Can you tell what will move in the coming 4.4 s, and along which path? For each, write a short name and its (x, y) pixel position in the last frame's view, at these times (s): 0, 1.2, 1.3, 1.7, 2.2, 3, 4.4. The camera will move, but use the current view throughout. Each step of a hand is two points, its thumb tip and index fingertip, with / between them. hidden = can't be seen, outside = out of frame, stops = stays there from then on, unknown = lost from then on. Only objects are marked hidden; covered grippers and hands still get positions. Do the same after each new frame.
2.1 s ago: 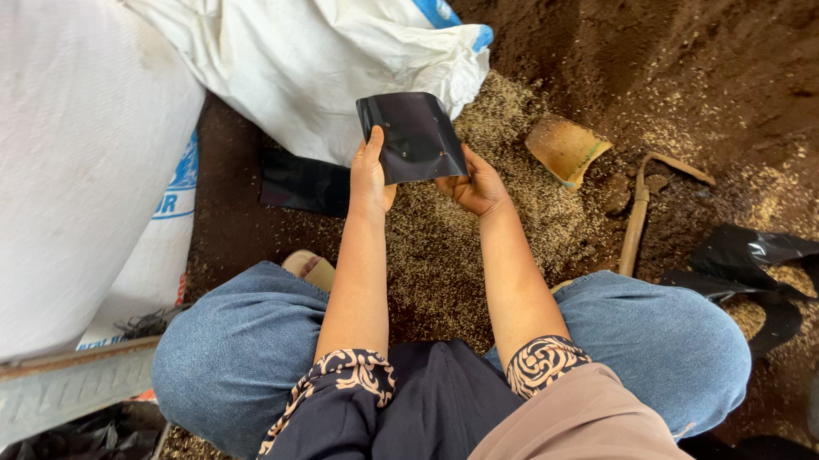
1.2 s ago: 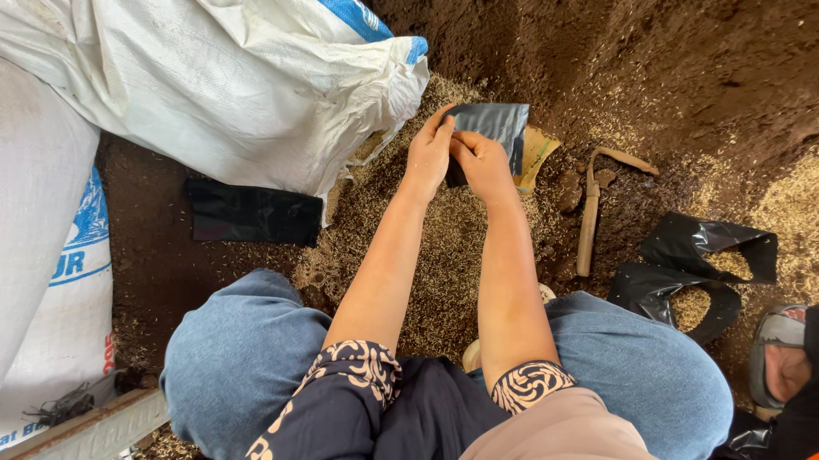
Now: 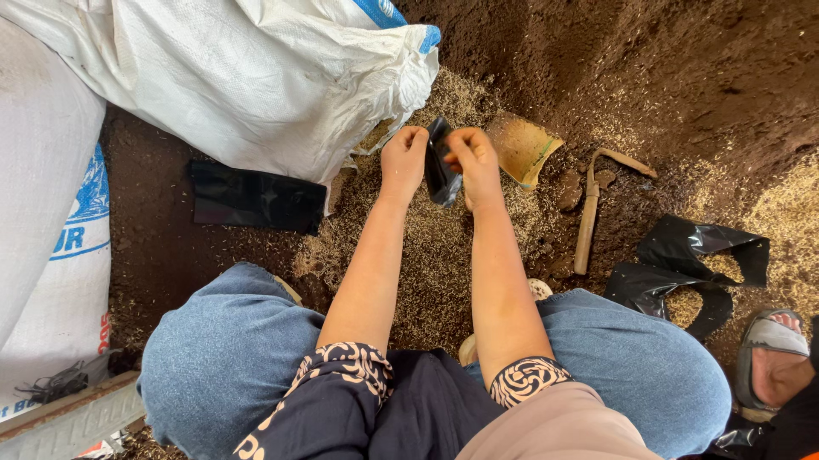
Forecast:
black plastic planting bag: (442, 162) (508, 144) (511, 144) (462, 134) (454, 146) (458, 128) (450, 177)
left hand: (425, 133)/(428, 136) (474, 156)/(460, 133) (467, 152)/(453, 135) (445, 139)/(440, 134) (436, 134)/(435, 131) (410, 130)/(413, 124) (429, 165)/(428, 144)
right hand: (452, 139)/(452, 138) (478, 124)/(490, 148) (469, 128)/(484, 150) (489, 122)/(509, 123) (463, 137)/(463, 136) (512, 130)/(512, 139) (462, 159)/(484, 126)

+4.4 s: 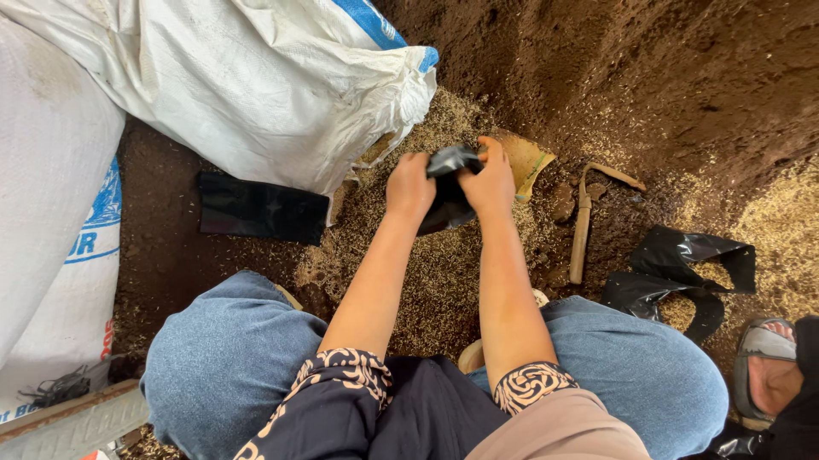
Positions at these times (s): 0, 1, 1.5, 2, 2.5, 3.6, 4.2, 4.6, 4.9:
black plastic planting bag: (449, 188) (430, 202) (431, 189) (426, 194) (431, 195) (438, 209) (425, 195) stops
yellowish curved scoop: (526, 164) (526, 164) (526, 164) (526, 164) (526, 164) (526, 164) (505, 134) (497, 119) (473, 109)
left hand: (429, 176)/(428, 156) (380, 204)/(378, 195) (399, 193)/(390, 188) (384, 191)/(380, 191) (393, 194)/(381, 190) (411, 205)/(393, 206) (381, 179)/(392, 185) (369, 188)/(377, 204) (375, 210)/(343, 217)
right hand: (461, 171)/(481, 140) (478, 196)/(471, 188) (468, 173)/(464, 179) (455, 200)/(464, 183) (476, 180)/(490, 160) (422, 234)/(421, 204) (523, 173)/(540, 177) (540, 196)/(549, 165) (528, 194)/(528, 157)

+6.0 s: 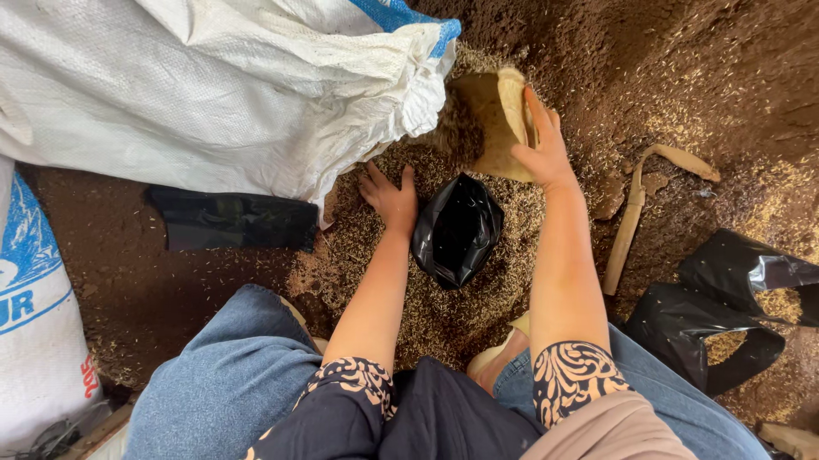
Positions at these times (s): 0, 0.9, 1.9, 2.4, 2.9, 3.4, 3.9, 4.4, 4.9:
black plastic planting bag: (457, 231) (457, 231) (481, 270) (471, 171) (475, 182) (466, 163) stops
yellowish curved scoop: (493, 123) (473, 171) (581, 162) (546, 187) (539, 189) (530, 154) (570, 210) (542, 223) (542, 224)
left hand: (411, 170)/(370, 164) (414, 171)/(380, 161) (454, 214)/(456, 203) (455, 160)/(438, 133) (490, 195)/(486, 177) (436, 170)/(435, 153) (403, 188)/(388, 180) (437, 218)/(413, 204) (504, 221)/(479, 210)
right hand: (516, 153)/(526, 88) (481, 181)/(505, 146) (600, 165)/(601, 164) (586, 177)/(583, 172) (555, 171)/(563, 176) (508, 183)/(577, 121) (583, 222)/(617, 178) (561, 238)/(580, 197) (553, 219)/(583, 200)

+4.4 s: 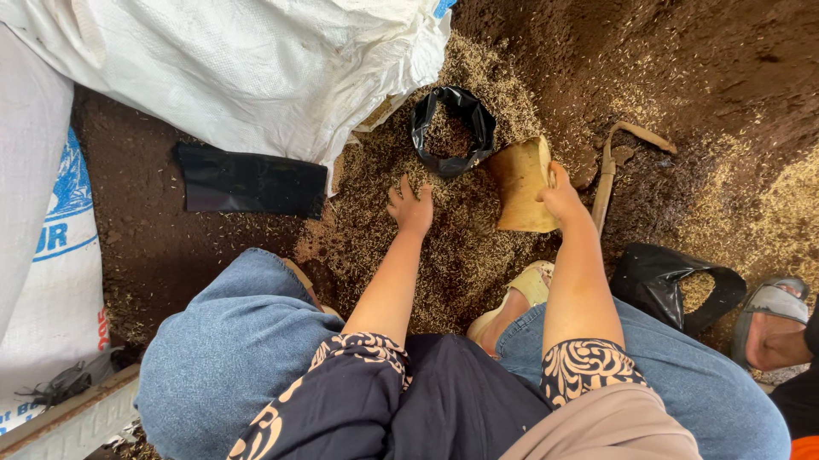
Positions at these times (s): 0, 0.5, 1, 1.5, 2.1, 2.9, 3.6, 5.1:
black plastic planting bag: (453, 132) (453, 132) (453, 132) (451, 133) (462, 128) (462, 128) (456, 132) (386, 195)
yellowish curved scoop: (523, 185) (524, 190) (580, 150) (511, 111) (546, 169) (537, 199) (551, 94) (530, 152)
left hand: (427, 185)/(404, 175) (489, 187)/(466, 181) (496, 163)/(499, 158) (438, 109)/(427, 107) (406, 156)/(387, 153) (516, 186)/(510, 169) (430, 120)/(414, 106) (349, 186)/(341, 189)
right hand: (540, 200)/(556, 165) (534, 187)/(560, 171) (599, 165)/(613, 158) (514, 109)/(567, 88) (557, 176)/(578, 140) (551, 201)/(559, 186) (548, 124)/(600, 71) (426, 173)/(429, 162)

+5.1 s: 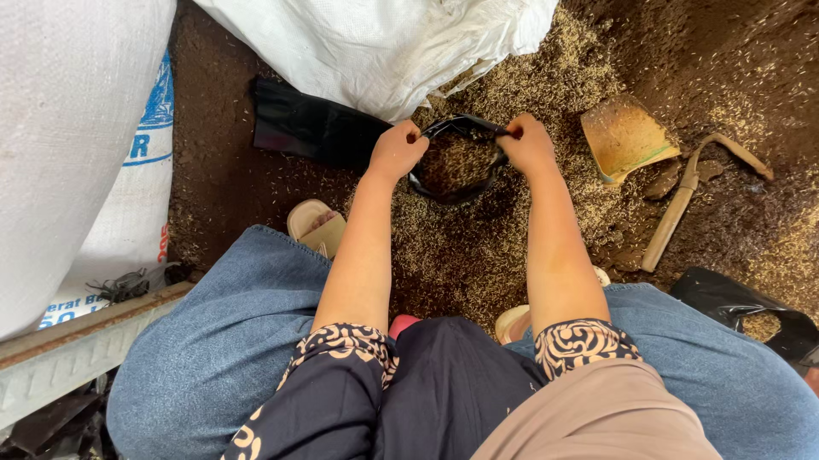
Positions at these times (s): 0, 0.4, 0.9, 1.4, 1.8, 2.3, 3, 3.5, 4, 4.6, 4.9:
black plastic planting bag: (457, 160) (457, 174) (460, 167) (486, 163) (489, 168) (498, 172) (492, 173) (490, 166) (478, 160) (477, 169) (490, 170)
left hand: (428, 142)/(419, 144) (433, 142)/(423, 138) (429, 138)/(418, 139) (463, 179)/(458, 165) (453, 173)/(448, 159) (453, 168)/(450, 150) (442, 181)/(449, 157) (477, 171)/(479, 159) (423, 147)/(415, 138) (442, 127)/(432, 131) (505, 133)/(496, 91)
right hand: (506, 143)/(511, 134) (505, 168)/(508, 155) (489, 147)/(492, 139) (473, 176)/(475, 158) (481, 175)/(485, 158) (499, 113)/(485, 132) (498, 130)/(486, 138) (482, 176)/(484, 171) (457, 163)/(465, 145) (468, 169)/(462, 159) (512, 164)/(537, 187)

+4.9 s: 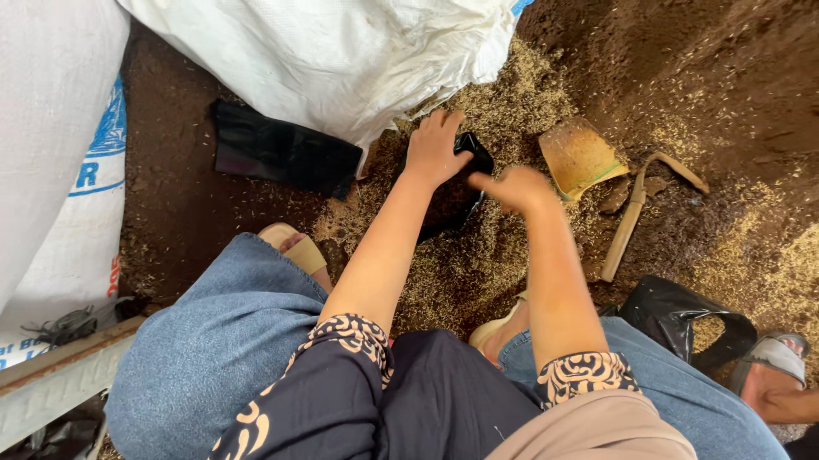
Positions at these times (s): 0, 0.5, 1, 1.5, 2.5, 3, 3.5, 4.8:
black plastic planting bag: (457, 189) (438, 171) (429, 173) (430, 172) (448, 198) (444, 201) (442, 187) (440, 209)
left hand: (469, 154)/(459, 115) (410, 207)/(401, 204) (406, 160)/(409, 119) (407, 133)/(409, 131) (431, 161)/(422, 165) (445, 150)/(429, 131) (424, 137)/(425, 133) (408, 152)/(401, 159)
right hand: (478, 183)/(502, 204) (459, 139)/(464, 134) (469, 151)/(474, 145) (451, 209)/(436, 203) (434, 220)/(435, 197) (435, 196)/(435, 185) (423, 184)/(417, 172) (484, 197)/(467, 187)

